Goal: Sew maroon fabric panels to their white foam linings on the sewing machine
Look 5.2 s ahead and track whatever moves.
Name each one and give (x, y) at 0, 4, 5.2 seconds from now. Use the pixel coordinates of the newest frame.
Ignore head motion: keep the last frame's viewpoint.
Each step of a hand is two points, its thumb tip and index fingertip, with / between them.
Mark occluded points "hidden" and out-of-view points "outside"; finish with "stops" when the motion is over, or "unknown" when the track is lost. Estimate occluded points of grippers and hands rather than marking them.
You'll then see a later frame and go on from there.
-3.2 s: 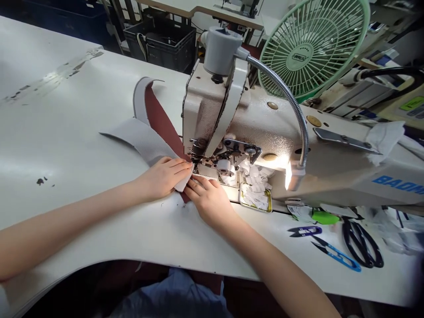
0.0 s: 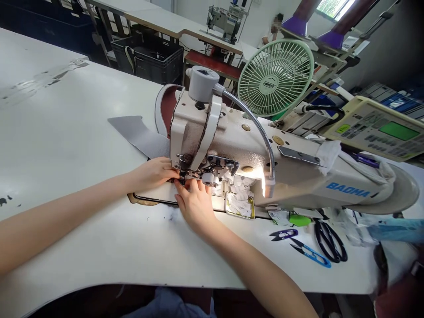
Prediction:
curved foam-backed maroon panel: (166, 108) (142, 156) (129, 144)
maroon strip with grey-white backing: (144, 139) (124, 185) (93, 172)
small white fabric tab: hidden (167, 206) (166, 197)
left hand: (174, 173)/(179, 179) (150, 204)/(160, 203) (145, 206)/(160, 199)
right hand: (177, 194)/(176, 181) (168, 207)/(170, 203) (164, 201)/(165, 195)

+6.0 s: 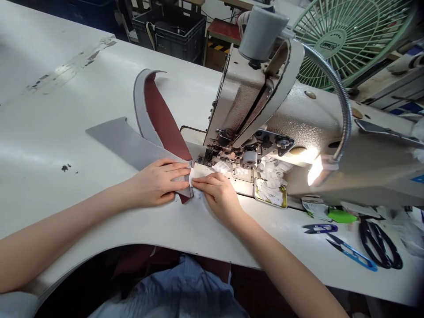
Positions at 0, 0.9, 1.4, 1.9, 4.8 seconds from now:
curved foam-backed maroon panel: (161, 122) (190, 112) (189, 107) (191, 107) hidden
maroon strip with grey-white backing: (132, 148) (163, 132) (164, 130) (164, 129) hidden
small white fabric tab: (192, 178) (209, 162) (208, 162) (209, 165) hidden
left hand: (173, 188)/(189, 187) (192, 171)/(208, 164) (194, 167)/(207, 163) (193, 168)/(203, 165) unknown
right hand: (204, 186)/(190, 184) (213, 176)/(207, 168) (214, 175)/(209, 167) (209, 182)/(205, 181) outside

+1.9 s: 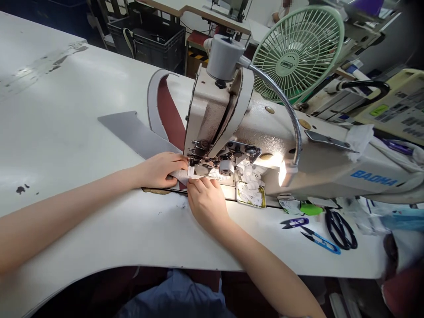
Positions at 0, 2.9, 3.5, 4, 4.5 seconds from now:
curved foam-backed maroon panel: (169, 117) hidden hidden outside outside
maroon strip with grey-white backing: (141, 140) hidden hidden outside (18, 187)
large seamed maroon panel: hidden outside (223, 249) (132, 208) (87, 240)
right hand: (191, 189)/(188, 188) outside unknown

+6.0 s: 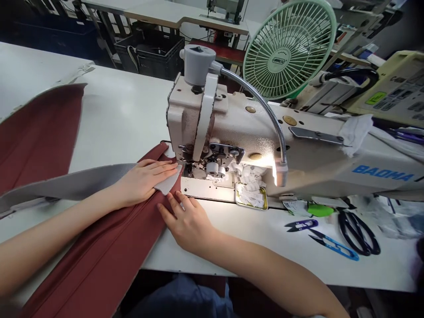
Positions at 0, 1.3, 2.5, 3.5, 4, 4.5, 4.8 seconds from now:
curved foam-backed maroon panel: (38, 141) (47, 139) (61, 134) (55, 135) (42, 136) (36, 135) (38, 134)
maroon strip with grey-white backing: (83, 183) (96, 179) (107, 172) (114, 158) (116, 151) stops
large seamed maroon panel: (109, 247) (117, 249) (123, 249) (118, 233) (120, 230) (118, 230) (113, 232)
left hand: (155, 182)/(179, 171) (166, 184)/(186, 176) (175, 181)/(183, 180) (181, 170)/(180, 176) (182, 159)/(184, 165) stops
right hand: (168, 221)/(160, 204) (179, 215)/(172, 201) (186, 212)/(182, 207) (176, 199)/(175, 184) (171, 194)/(175, 175) stops

